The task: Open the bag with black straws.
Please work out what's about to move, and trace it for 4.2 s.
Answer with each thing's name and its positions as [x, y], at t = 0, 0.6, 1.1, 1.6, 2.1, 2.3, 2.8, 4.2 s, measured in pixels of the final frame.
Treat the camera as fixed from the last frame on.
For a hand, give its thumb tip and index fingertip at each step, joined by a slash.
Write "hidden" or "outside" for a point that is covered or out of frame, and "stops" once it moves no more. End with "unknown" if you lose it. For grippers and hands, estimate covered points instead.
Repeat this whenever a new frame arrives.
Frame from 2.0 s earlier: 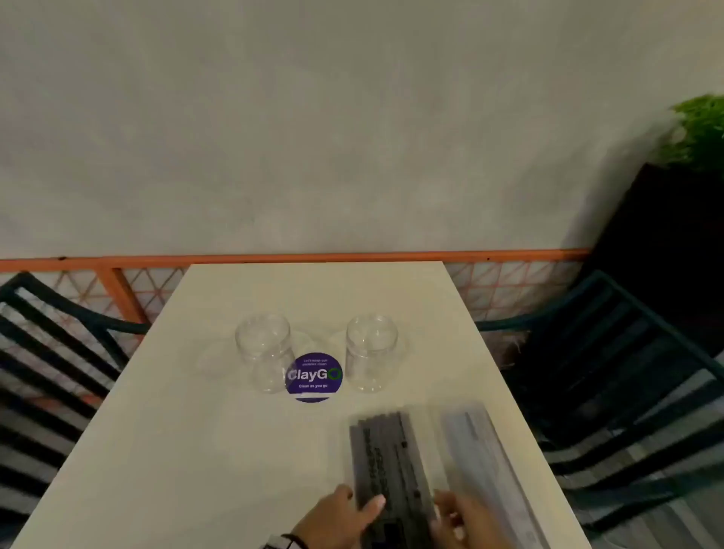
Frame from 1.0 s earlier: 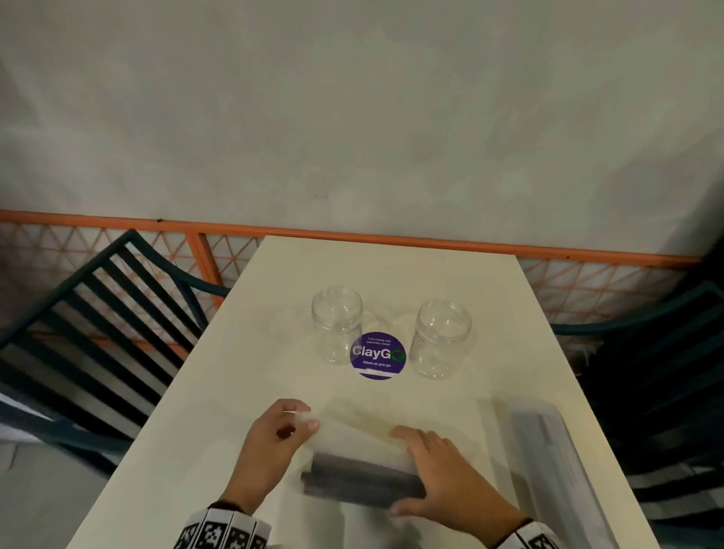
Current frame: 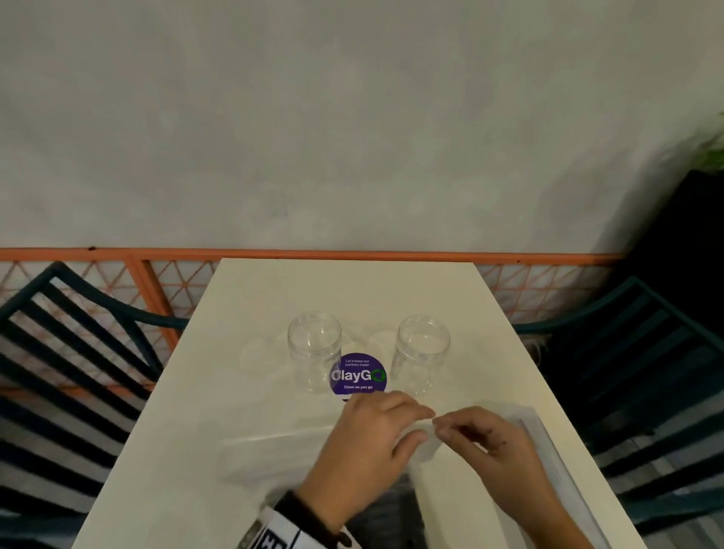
frosted plastic zip bag: [334, 481] [371, 472] [376, 478] [379, 482] [347, 472] [349, 466] [356, 458] [367, 439]
bundle of black straws: [379, 518] [369, 509] [362, 519] [376, 526] [347, 522] [351, 512] [356, 497] [369, 452]
left hand: [433, 437]/[437, 419] [285, 454]/[290, 434] [310, 437]/[296, 431] [280, 419]/[284, 424] [224, 417]/[234, 422] [239, 411]/[245, 413] [272, 416]/[283, 402] [308, 401]/[334, 414]
right hand: [438, 434]/[434, 436] [456, 397]/[455, 387] [304, 432]/[299, 419] [352, 418]/[350, 393] [434, 393]/[441, 388] [447, 399]/[447, 398] [448, 401]/[445, 400] [421, 383]/[396, 403]

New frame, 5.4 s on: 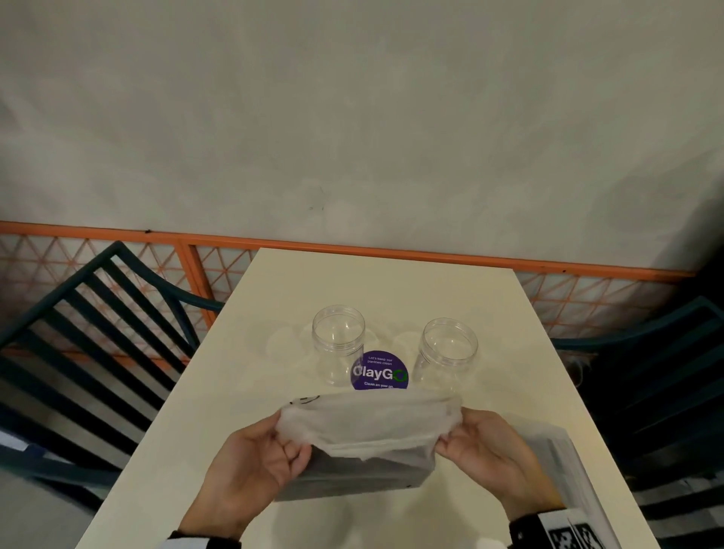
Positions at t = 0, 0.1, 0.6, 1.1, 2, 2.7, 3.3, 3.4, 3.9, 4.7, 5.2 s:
frosted plastic zip bag: [364, 444] [366, 440] [370, 440] [370, 453] [358, 455] [369, 461] [361, 456] [361, 455] [369, 455] [370, 460] [377, 462]
bundle of black straws: [356, 472] [360, 467] [359, 462] [369, 454] [356, 467] [367, 472] [361, 468] [361, 463] [369, 457] [371, 458] [377, 462]
left hand: [299, 426]/[310, 410] [299, 425]/[317, 407] [311, 439]/[296, 423] [309, 430]/[327, 435] [291, 436]/[288, 449] [294, 440]/[310, 446] [291, 445]/[282, 441] [291, 445]/[284, 448] [311, 446]/[300, 462] [320, 452]/[318, 449] [299, 457]/[336, 458]
right hand: [434, 426]/[417, 398] [447, 427]/[423, 396] [450, 402]/[448, 398] [421, 417]/[409, 444] [434, 433]/[426, 435] [452, 454]/[453, 452] [435, 435]/[427, 440] [432, 435]/[431, 435] [440, 428]/[448, 435] [437, 447]/[421, 438] [434, 458]/[407, 459]

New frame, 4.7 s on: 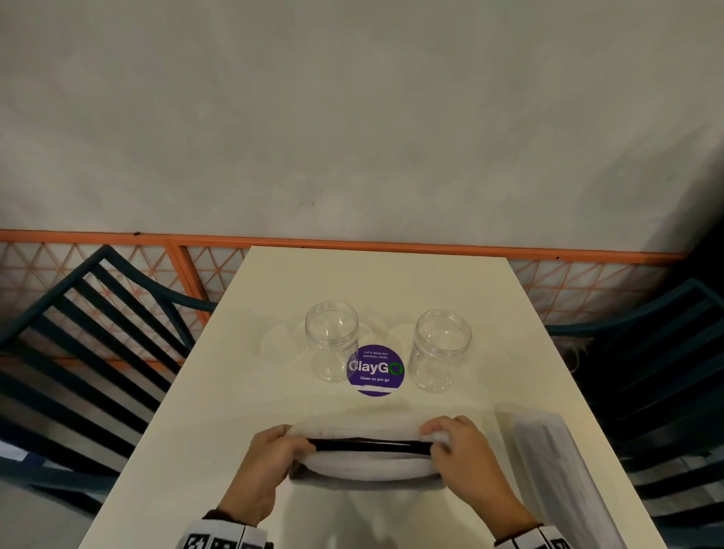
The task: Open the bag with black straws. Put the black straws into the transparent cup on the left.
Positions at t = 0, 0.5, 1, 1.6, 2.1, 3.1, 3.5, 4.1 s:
frosted plastic zip bag: [366, 455] [373, 456] [370, 455] [318, 437] [338, 441] [345, 452] [347, 443] [351, 449]
bundle of black straws: [366, 453] [373, 456] [370, 446] [318, 432] [334, 441] [354, 450] [362, 440] [368, 442]
left hand: [315, 449]/[314, 447] [296, 455]/[332, 455] [299, 448]/[334, 430] [340, 420]/[364, 388] [292, 429]/[309, 398] [302, 414]/[294, 427] [305, 421]/[298, 434] [314, 427]/[308, 434]
right hand: [432, 439]/[417, 431] [430, 450]/[403, 452] [427, 445]/[412, 430] [332, 442]/[331, 412] [375, 435]/[362, 416] [363, 438]/[365, 395] [368, 429]/[368, 402] [364, 445]/[369, 411]

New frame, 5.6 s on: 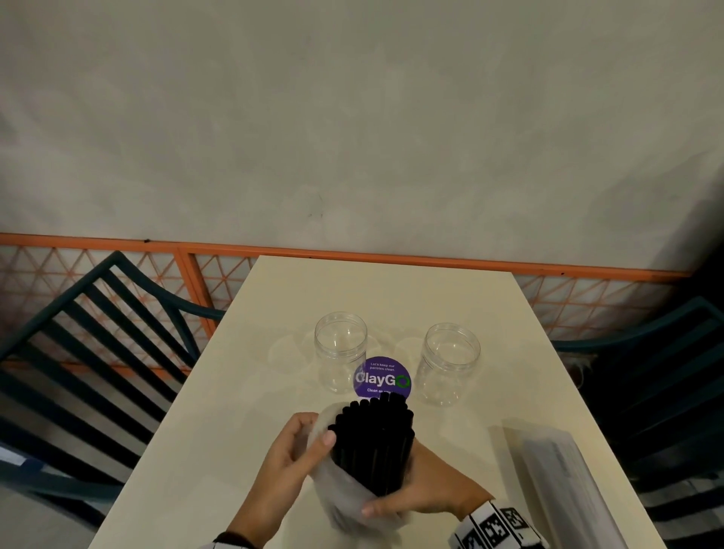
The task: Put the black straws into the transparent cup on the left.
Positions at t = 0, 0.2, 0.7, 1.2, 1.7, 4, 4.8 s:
frosted plastic zip bag: [353, 484] [351, 484] [350, 483] [376, 469] [380, 460] [359, 482] [371, 480]
bundle of black straws: [371, 458] [359, 448] [342, 442] [368, 423] [372, 415] [372, 418] [346, 433]
left hand: [328, 437]/[336, 432] [305, 412]/[313, 422] [270, 413]/[283, 410] [335, 442]/[309, 436] [352, 447]/[330, 461] [403, 402]/[375, 344] [370, 418]/[378, 409]
right hand: [361, 506]/[359, 418] [357, 494]/[366, 419] [388, 483]/[377, 434] [416, 445]/[427, 438] [410, 451]/[417, 441] [372, 449]/[375, 432] [380, 469]/[370, 449]

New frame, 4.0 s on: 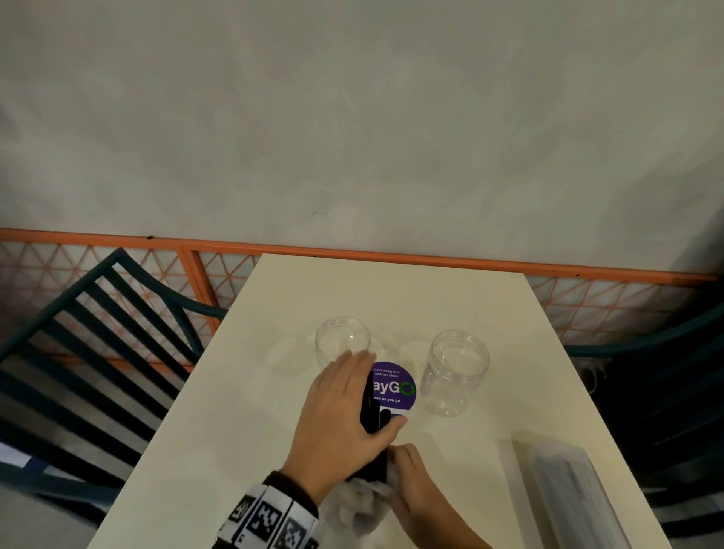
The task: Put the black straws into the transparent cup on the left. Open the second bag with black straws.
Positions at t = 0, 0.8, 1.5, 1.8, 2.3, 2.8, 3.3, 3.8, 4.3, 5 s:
frosted plastic zip bag: [358, 504] [369, 503] [420, 281] [386, 253] [365, 254] [334, 290] [338, 258] [335, 221] [323, 355] [350, 522]
bundle of black straws: [371, 441] [344, 460] [386, 311] [374, 301] [360, 305] [338, 337] [347, 338] stops
left hand: [405, 422]/[377, 357] [369, 440]/[378, 428] [335, 327]/[328, 296] [338, 331]/[322, 311] [356, 338]/[320, 322] [343, 350]/[297, 306] [326, 310]/[331, 303] [323, 275]/[318, 251] [242, 373]/[239, 373] [298, 528]/[300, 505]
right hand: [372, 469]/[376, 449] [380, 493]/[370, 468] [427, 307]/[417, 285] [390, 289]/[376, 280] [377, 302]/[353, 290] [357, 367]/[336, 348] [360, 301]/[329, 288] [392, 254]/[391, 240] [383, 346]/[401, 337] [382, 465]/[381, 451]

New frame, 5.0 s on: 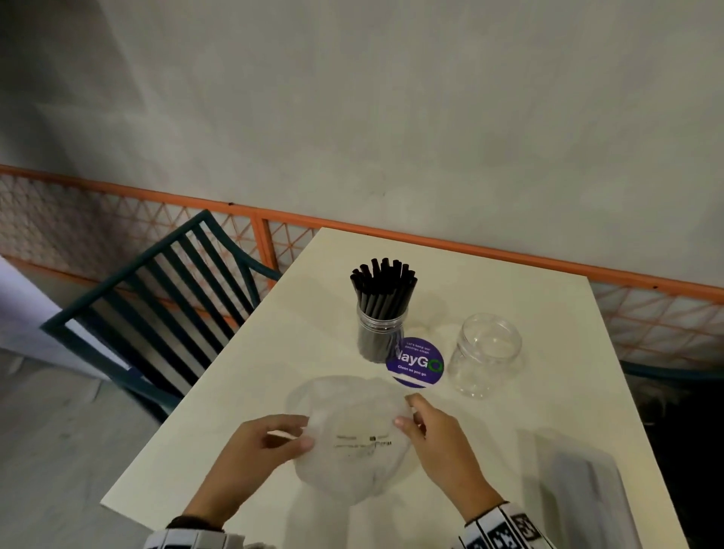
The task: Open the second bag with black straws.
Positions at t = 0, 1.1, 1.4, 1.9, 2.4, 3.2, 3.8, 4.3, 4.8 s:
frosted plastic zip bag: [353, 439] [225, 423] [234, 406] [268, 454] [274, 445] [311, 429] stops
black-zippered bag of black straws: [588, 492] [588, 492] [588, 492] [588, 492] [588, 492] [457, 520] [496, 533] [493, 475] [478, 461]
left hand: [312, 440]/[316, 424] [222, 434]/[243, 420] [213, 407]/[195, 411] [217, 490]/[252, 431] [270, 471]/[261, 461] [411, 444]/[401, 456] [408, 451]/[413, 455] [422, 383]/[422, 380] [435, 375]/[431, 373]
right hand: [394, 414]/[396, 404] [332, 442]/[333, 442] [361, 441]/[353, 437] [285, 493]/[315, 451] [396, 466]/[395, 453] outside/[472, 485] [502, 490]/[485, 460] [536, 397]/[530, 396] [437, 374]/[434, 370]

